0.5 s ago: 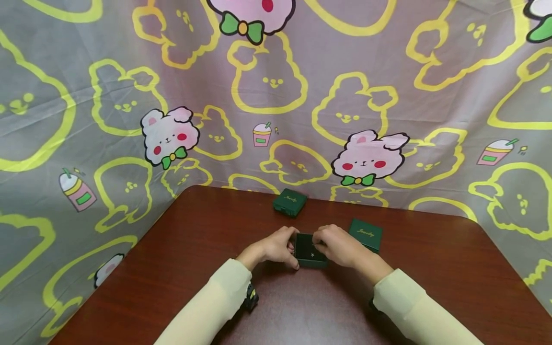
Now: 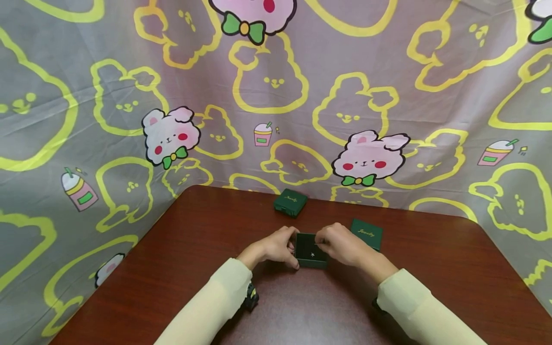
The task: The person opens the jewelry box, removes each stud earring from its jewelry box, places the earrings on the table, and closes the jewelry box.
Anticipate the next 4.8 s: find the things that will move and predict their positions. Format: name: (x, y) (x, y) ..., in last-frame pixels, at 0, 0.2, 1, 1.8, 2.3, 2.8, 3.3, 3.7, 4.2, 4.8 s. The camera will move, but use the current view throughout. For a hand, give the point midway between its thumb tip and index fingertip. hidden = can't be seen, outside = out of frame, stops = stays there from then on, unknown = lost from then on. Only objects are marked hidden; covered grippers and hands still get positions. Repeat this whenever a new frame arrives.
small silver stud earring: (317, 243) (320, 243) (326, 243) (334, 246) (339, 256) stops
right hand: (317, 248) (318, 247) (324, 245) (334, 248) (341, 257) (342, 255) (342, 253) (342, 252) (345, 253) (350, 256)

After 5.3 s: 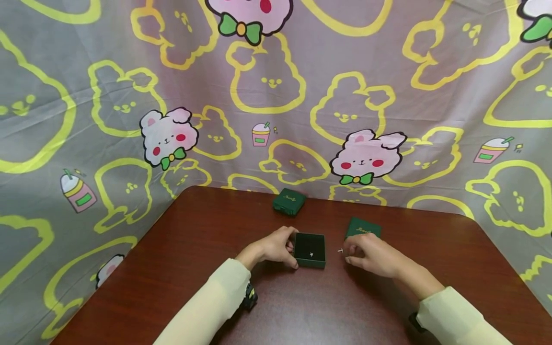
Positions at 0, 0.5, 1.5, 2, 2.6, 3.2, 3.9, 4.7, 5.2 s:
right hand: (345, 258) (336, 258) (320, 255) (313, 255) (309, 255) (310, 256) stops

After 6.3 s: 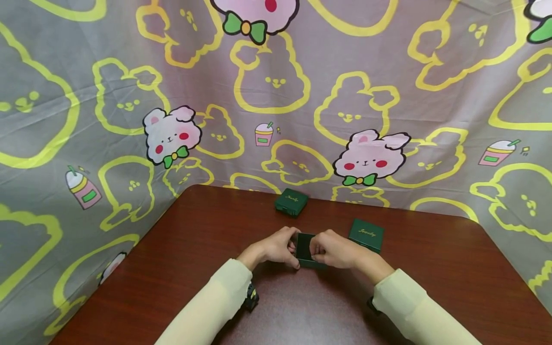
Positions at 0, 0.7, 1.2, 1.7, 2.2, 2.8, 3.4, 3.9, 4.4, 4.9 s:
small silver stud earring: hidden hidden hidden hidden (316, 252) (318, 250) (324, 246) (329, 245) (337, 245) (340, 252)
right hand: (313, 259) (313, 258) (313, 258) (315, 257) (317, 256) (319, 251) (325, 248) (330, 248) (339, 246) (341, 252)

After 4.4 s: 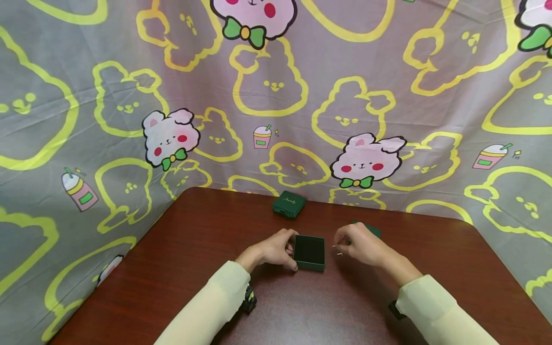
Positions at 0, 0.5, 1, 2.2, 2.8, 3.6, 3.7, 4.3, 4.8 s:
green jewelry box lid with gold lettering: (371, 231) (371, 231) (371, 231) (371, 231) (371, 231) (363, 236) stops
small silver stud earring: (335, 246) (337, 254) (338, 256) stops
right hand: (337, 247) (339, 254) (339, 257) (340, 259) (343, 251) (357, 233) stops

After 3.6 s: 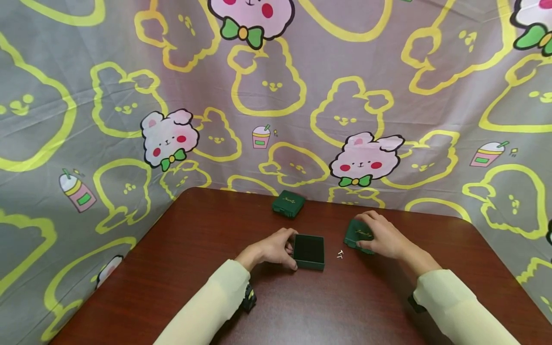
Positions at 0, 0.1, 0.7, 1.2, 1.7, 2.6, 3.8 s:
green jewelry box base with black lining: (309, 251) (309, 251) (309, 252) (309, 252) (309, 252) (308, 253) (307, 262)
green jewelry box lid with gold lettering: (361, 234) (361, 234) (361, 234) (359, 233) (351, 231) (326, 240) (309, 247)
right hand: (356, 231) (356, 232) (358, 235) (358, 232) (350, 232) (323, 243) (305, 251)

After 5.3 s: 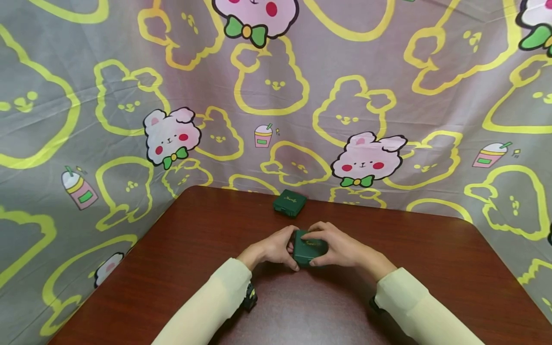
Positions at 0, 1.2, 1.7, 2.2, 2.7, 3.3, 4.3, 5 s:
green jewelry box base with black lining: (307, 263) (310, 264) (310, 265) (311, 263) (319, 248) (333, 234) (354, 222) (361, 224)
green jewelry box lid with gold lettering: (310, 246) (311, 248) (312, 247) (311, 245) (319, 231) (334, 219) (358, 211) (365, 213)
left hand: (300, 252) (302, 254) (301, 253) (300, 250) (308, 231) (315, 221) (289, 203) (289, 201)
right hand: (305, 252) (313, 251) (315, 251) (317, 247) (327, 234) (343, 224) (362, 214) (373, 217)

